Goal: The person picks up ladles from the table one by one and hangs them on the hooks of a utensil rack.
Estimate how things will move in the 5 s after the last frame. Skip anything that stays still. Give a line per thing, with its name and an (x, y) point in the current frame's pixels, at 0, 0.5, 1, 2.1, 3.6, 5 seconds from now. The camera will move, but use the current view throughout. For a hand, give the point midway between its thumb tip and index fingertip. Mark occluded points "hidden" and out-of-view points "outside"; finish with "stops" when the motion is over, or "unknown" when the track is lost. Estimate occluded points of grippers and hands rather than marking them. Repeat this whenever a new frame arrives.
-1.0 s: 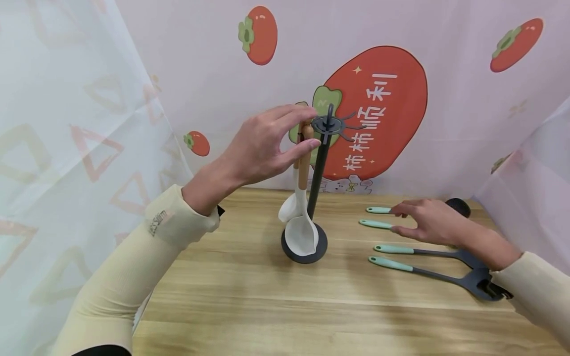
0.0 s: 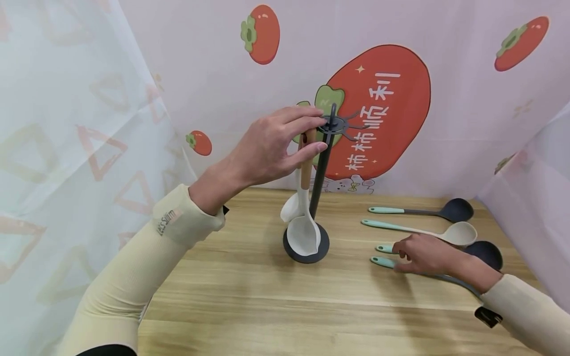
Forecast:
dark ladle with mint handle: (444, 278) (444, 278) (444, 278) (443, 274) (442, 264) (442, 233)
right hand: (391, 267) (390, 269) (390, 271) (391, 270) (398, 254) (408, 210)

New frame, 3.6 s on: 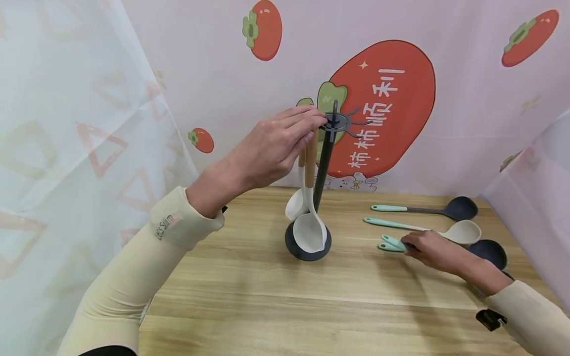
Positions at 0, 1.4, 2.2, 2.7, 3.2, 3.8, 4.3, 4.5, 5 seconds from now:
dark ladle with mint handle: (445, 263) (446, 232) (424, 211) (414, 205) (406, 198) (394, 193) (388, 190) (386, 189) (383, 190)
left hand: (317, 130) (319, 130) (320, 131) (321, 133) (323, 133) (325, 133) stops
right hand: (401, 252) (411, 208) (406, 189) (402, 181) (396, 172) (384, 167) (377, 165) (375, 166) (369, 168)

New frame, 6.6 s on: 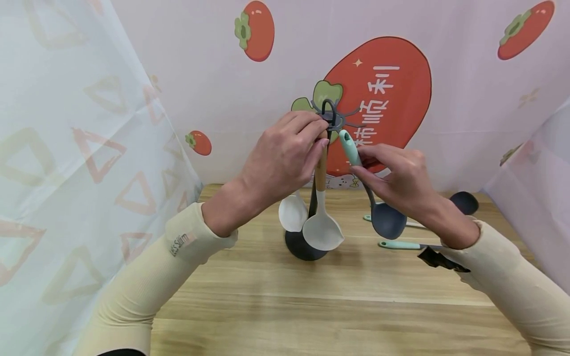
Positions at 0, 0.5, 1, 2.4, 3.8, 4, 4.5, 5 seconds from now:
dark ladle with mint handle: (367, 187) (361, 186) (355, 184) (337, 178) (333, 182) stops
right hand: (348, 162) (343, 160) (341, 160) (330, 156) (329, 158) (329, 158) (336, 164) (356, 171)

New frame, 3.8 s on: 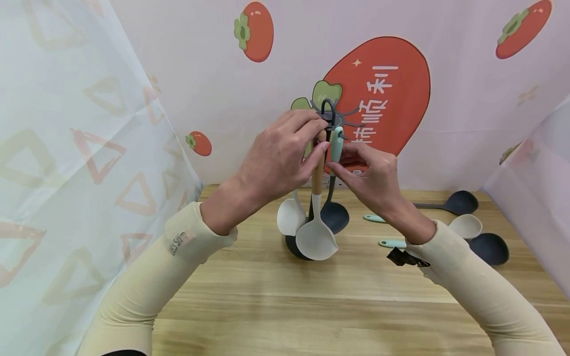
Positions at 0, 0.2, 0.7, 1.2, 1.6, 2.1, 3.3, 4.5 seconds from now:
right hand: (329, 157) (329, 158) (335, 163) (356, 170) (382, 176) (392, 184) (398, 220) (400, 245)

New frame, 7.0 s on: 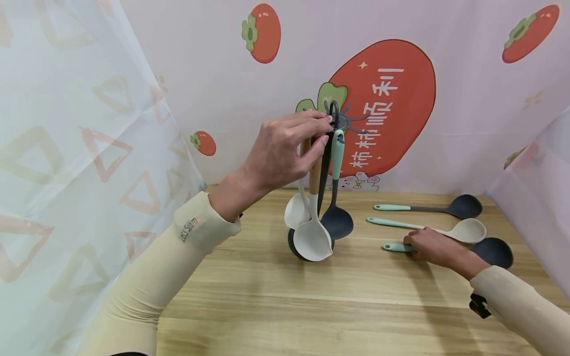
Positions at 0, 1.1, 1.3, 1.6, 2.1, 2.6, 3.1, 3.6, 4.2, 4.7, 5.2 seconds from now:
dark ladle with mint handle: (444, 250) (456, 245) (460, 244) (464, 241) (474, 235) (484, 230) (491, 226) (498, 223) (505, 223) (513, 223) (504, 218)
right hand: (407, 255) (421, 236) (425, 233) (432, 226) (446, 217) (466, 207) (484, 202) (495, 201) (506, 198) (513, 199) (506, 194)

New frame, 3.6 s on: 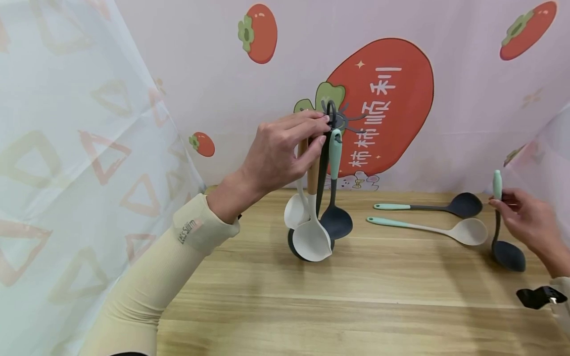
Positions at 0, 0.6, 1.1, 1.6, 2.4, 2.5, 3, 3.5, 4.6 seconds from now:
dark ladle with mint handle: (498, 222) (505, 221) (513, 221) (503, 216) (489, 211) (488, 211) (477, 208) (467, 205) (436, 195)
left hand: (325, 131) (325, 130) (324, 129) (325, 131) (325, 131) (325, 131) (330, 136) (335, 137) (333, 140)
right hand: (495, 199) (505, 196) (513, 196) (506, 192) (488, 189) (486, 189) (475, 189) (462, 186) (431, 177)

